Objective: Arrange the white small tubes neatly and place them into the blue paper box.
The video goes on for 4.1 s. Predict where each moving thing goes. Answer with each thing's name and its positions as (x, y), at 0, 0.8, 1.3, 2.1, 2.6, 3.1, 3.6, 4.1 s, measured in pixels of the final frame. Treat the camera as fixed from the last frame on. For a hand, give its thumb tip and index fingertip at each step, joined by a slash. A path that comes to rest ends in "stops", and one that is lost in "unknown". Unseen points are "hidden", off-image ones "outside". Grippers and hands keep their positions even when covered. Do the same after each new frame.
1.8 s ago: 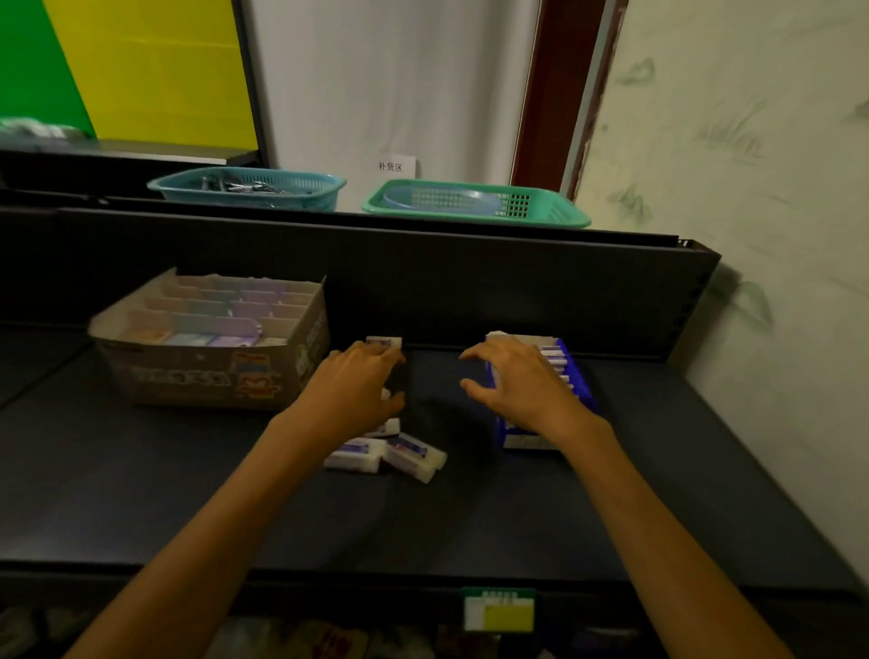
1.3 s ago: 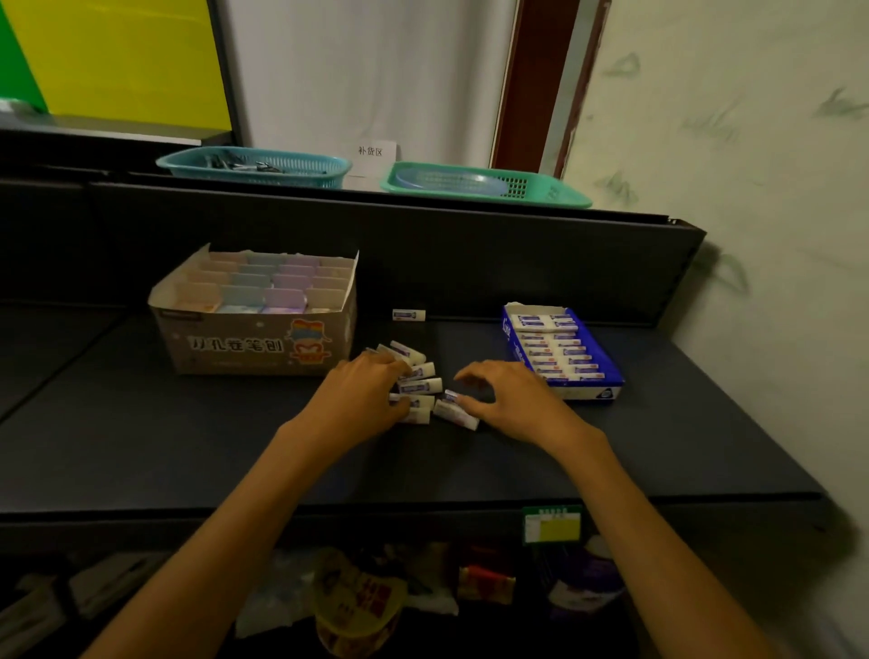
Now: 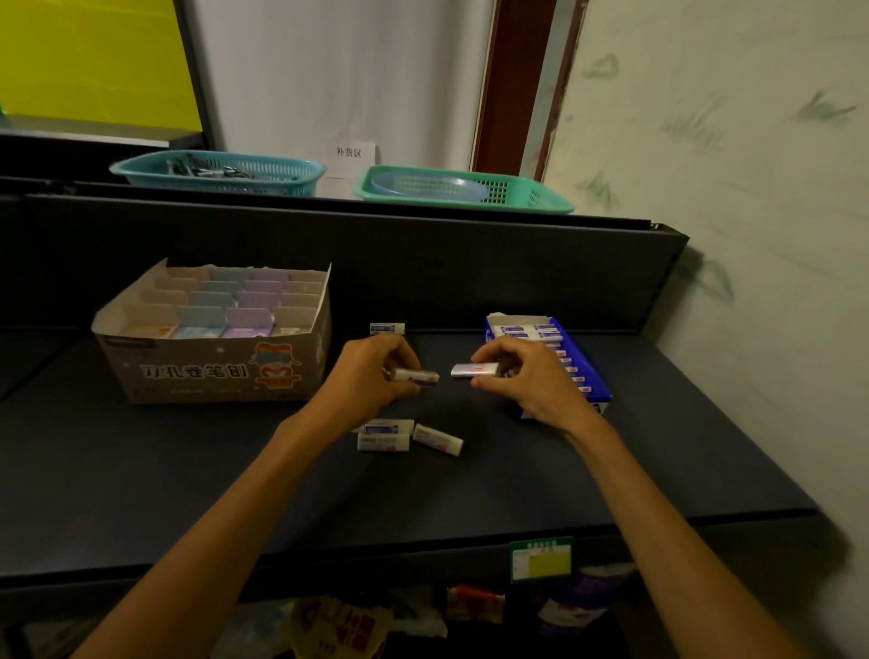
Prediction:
small white tube with blue label: (414, 376) (484, 353) (518, 333) (519, 343) stops
small white tube with blue label: (475, 370) (550, 337) (549, 330) (549, 343) stops
left hand: (415, 384)/(419, 362) (498, 364)/(494, 344) (524, 338)/(523, 320) (525, 343)/(524, 328) (526, 342)/(526, 331) (512, 347)/(510, 318) (423, 372)/(415, 329) (395, 441)/(400, 388)
right hand: (476, 381)/(474, 354) (547, 354)/(546, 324) (553, 342)/(540, 318) (549, 349)/(534, 334) (549, 350)/(533, 334) (547, 345)/(534, 319) (469, 364)/(460, 331) (425, 440)/(420, 405)

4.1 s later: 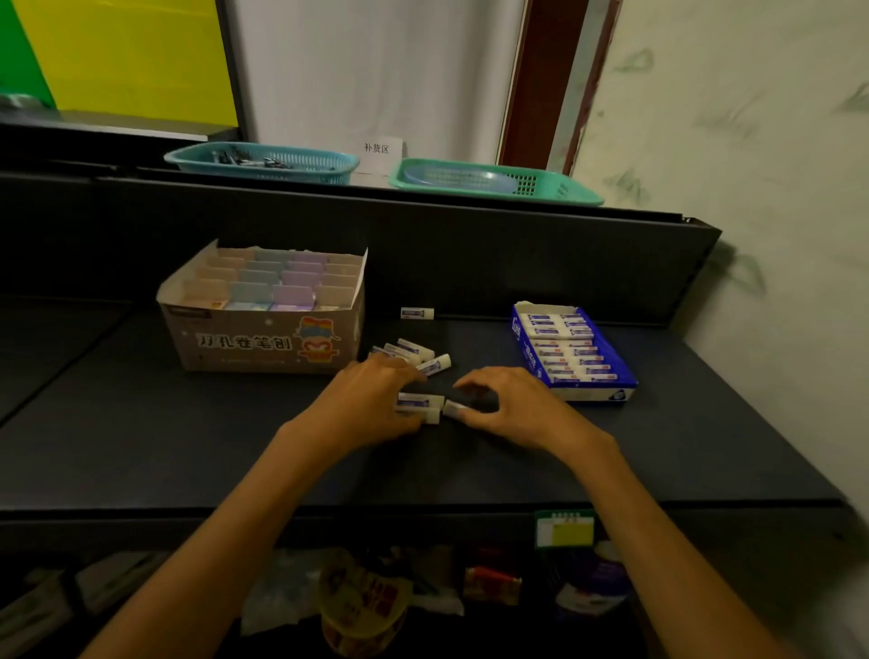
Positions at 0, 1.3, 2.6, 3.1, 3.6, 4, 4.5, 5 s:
small white tube with blue label: (420, 402) (435, 375) (547, 321) (552, 325) (546, 335) stops
small white tube with blue label: (458, 410) (484, 375) (599, 315) (598, 314) (591, 322) (581, 338) stops
left hand: (428, 413)/(433, 365) (440, 380)/(447, 359) (537, 327)/(546, 305) (545, 332)/(550, 310) (543, 341)/(544, 320) (546, 339)/(548, 319) (557, 336)/(558, 321) (547, 335)/(542, 312)
right hand: (455, 414)/(450, 382) (484, 384)/(475, 363) (604, 322)/(601, 282) (596, 315)/(588, 295) (585, 329)/(581, 307) (580, 344)/(566, 325) (580, 344)/(567, 329) (574, 341)/(562, 321)

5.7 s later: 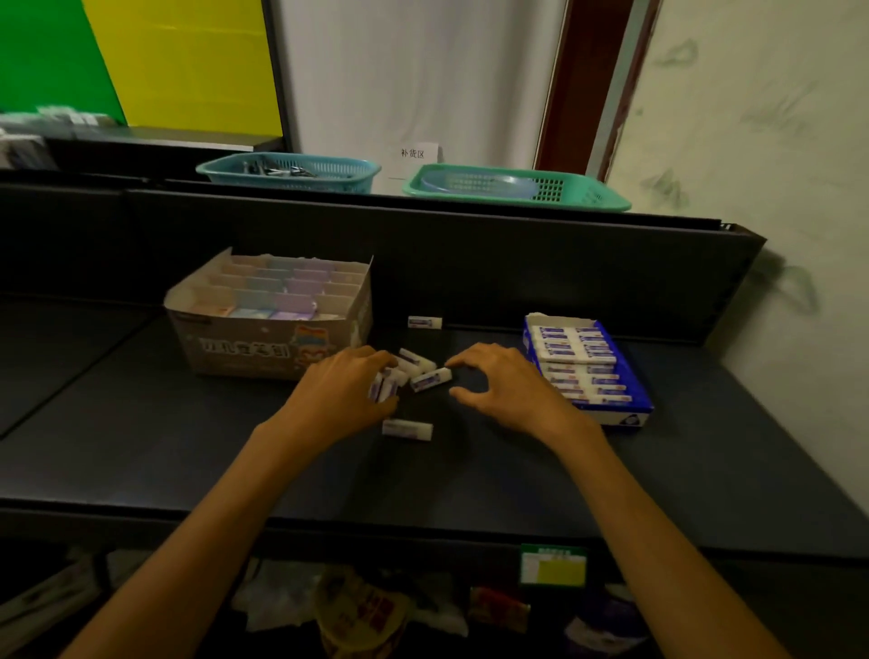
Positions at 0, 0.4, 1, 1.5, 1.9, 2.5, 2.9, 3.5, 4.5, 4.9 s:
small white tube with blue label: (376, 386) (376, 386) (376, 394) (386, 369) (426, 369) (507, 343) (549, 345) (564, 361) stops
small white tube with blue label: (407, 429) (405, 428) (439, 412) (461, 390) (494, 380) (583, 336) (614, 337) (608, 362) stops
left hand: (399, 397)/(402, 353) (378, 421)/(382, 385) (376, 409)/(384, 361) (385, 382)/(394, 354) (432, 380)/(433, 354) (521, 348)/(523, 324) (558, 354)/(560, 329) (577, 363)/(575, 341) (567, 365)/(571, 348) (559, 363)/(560, 339)
right hand: (452, 392)/(443, 359) (405, 438)/(398, 413) (440, 418)/(430, 398) (459, 401)/(452, 371) (489, 393)/(490, 365) (582, 340)/(580, 310) (598, 345)/(594, 323) (602, 363)/(586, 349) (597, 370)/(582, 356) (584, 363)/(573, 337)

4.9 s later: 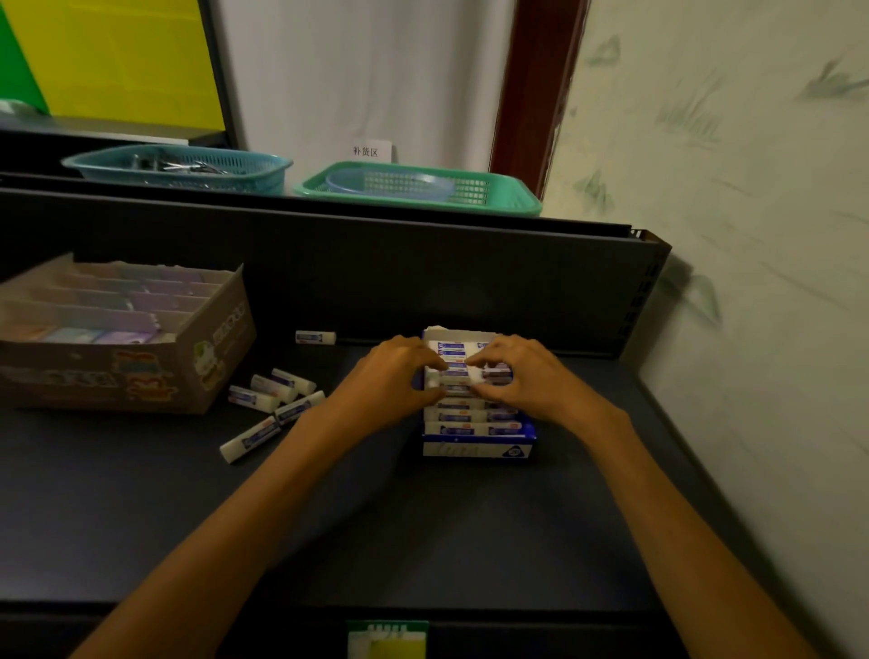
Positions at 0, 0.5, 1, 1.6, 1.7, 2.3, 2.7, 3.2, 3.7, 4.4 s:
small white tube with blue label: (250, 439) (250, 439) (248, 432) (262, 398) (268, 400) (295, 396) (302, 394) (347, 397) (415, 368) (454, 388)
small white tube with blue label: (300, 406) (300, 406) (313, 419) (342, 386) (347, 386) (373, 382) (374, 381) (432, 386) (494, 370) (506, 387)
left hand: (443, 387)/(449, 358) (271, 429)/(279, 380) (243, 441)/(265, 394) (265, 419)/(276, 388) (271, 414)/(278, 382) (298, 406)/(312, 378) (304, 404)/(319, 376) (354, 407)/(362, 374) (426, 384)/(427, 353) (454, 397)/(466, 365)
right hand: (472, 386)/(465, 355) (329, 411)/(323, 374) (308, 428)/(304, 401) (345, 409)/(342, 374) (348, 409)/(347, 375) (370, 398)/(378, 368) (375, 397)/(381, 368) (432, 401)/(437, 370) (494, 382)/(494, 355) (507, 399)/(503, 374)

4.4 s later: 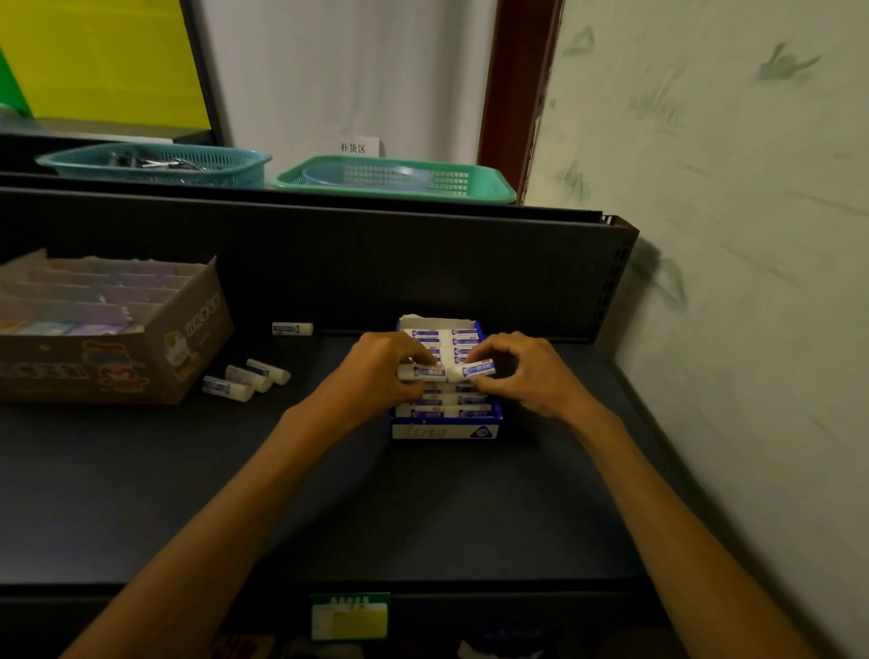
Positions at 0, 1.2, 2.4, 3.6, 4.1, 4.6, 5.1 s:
small white tube with blue label: (248, 379) (248, 379) (248, 379) (279, 367) (302, 365) (366, 356) (404, 351)
small white tube with blue label: (269, 371) (269, 371) (269, 371) (325, 345) (376, 359) (443, 358) (481, 355)
left hand: (423, 381)/(436, 350) (422, 383)/(434, 363) (237, 392)/(252, 351) (266, 371)/(290, 344) (298, 379)/(309, 342) (371, 369)/(380, 348) (405, 365)/(418, 340)
right hand: (475, 382)/(471, 357) (467, 385)/(461, 365) (269, 391)/(261, 348) (330, 352)/(331, 331) (374, 349)/(393, 329) (432, 343)/(434, 333) (467, 365)/(465, 339)

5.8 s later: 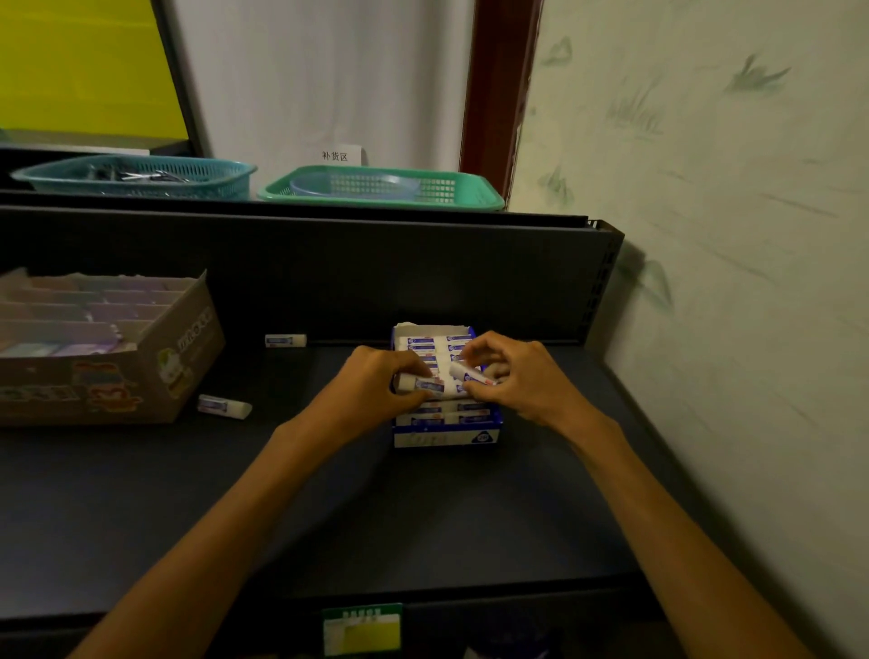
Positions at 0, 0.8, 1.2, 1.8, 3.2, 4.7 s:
small white tube with blue label: (421, 385) (417, 396) (420, 400) (422, 403) (419, 402) hidden
small white tube with blue label: (472, 375) (467, 393) (466, 399) (467, 402) (457, 400) hidden
small white tube with blue label: (224, 406) (224, 406) (224, 406) (224, 406) (240, 402) (254, 377)
small white tube with blue label: (285, 341) (285, 341) (285, 341) (285, 341) (285, 341) (337, 350)
left hand: (426, 393)/(431, 364) (424, 402)/(428, 374) (428, 403)/(435, 378) (428, 405)/(438, 382) (234, 406)/(260, 376) (257, 386)/(270, 359)
right hand: (465, 385)/(463, 353) (464, 398)/(455, 372) (467, 403)/(457, 384) (466, 409)/(457, 387) (287, 386)/(288, 351) (338, 349)/(334, 331)

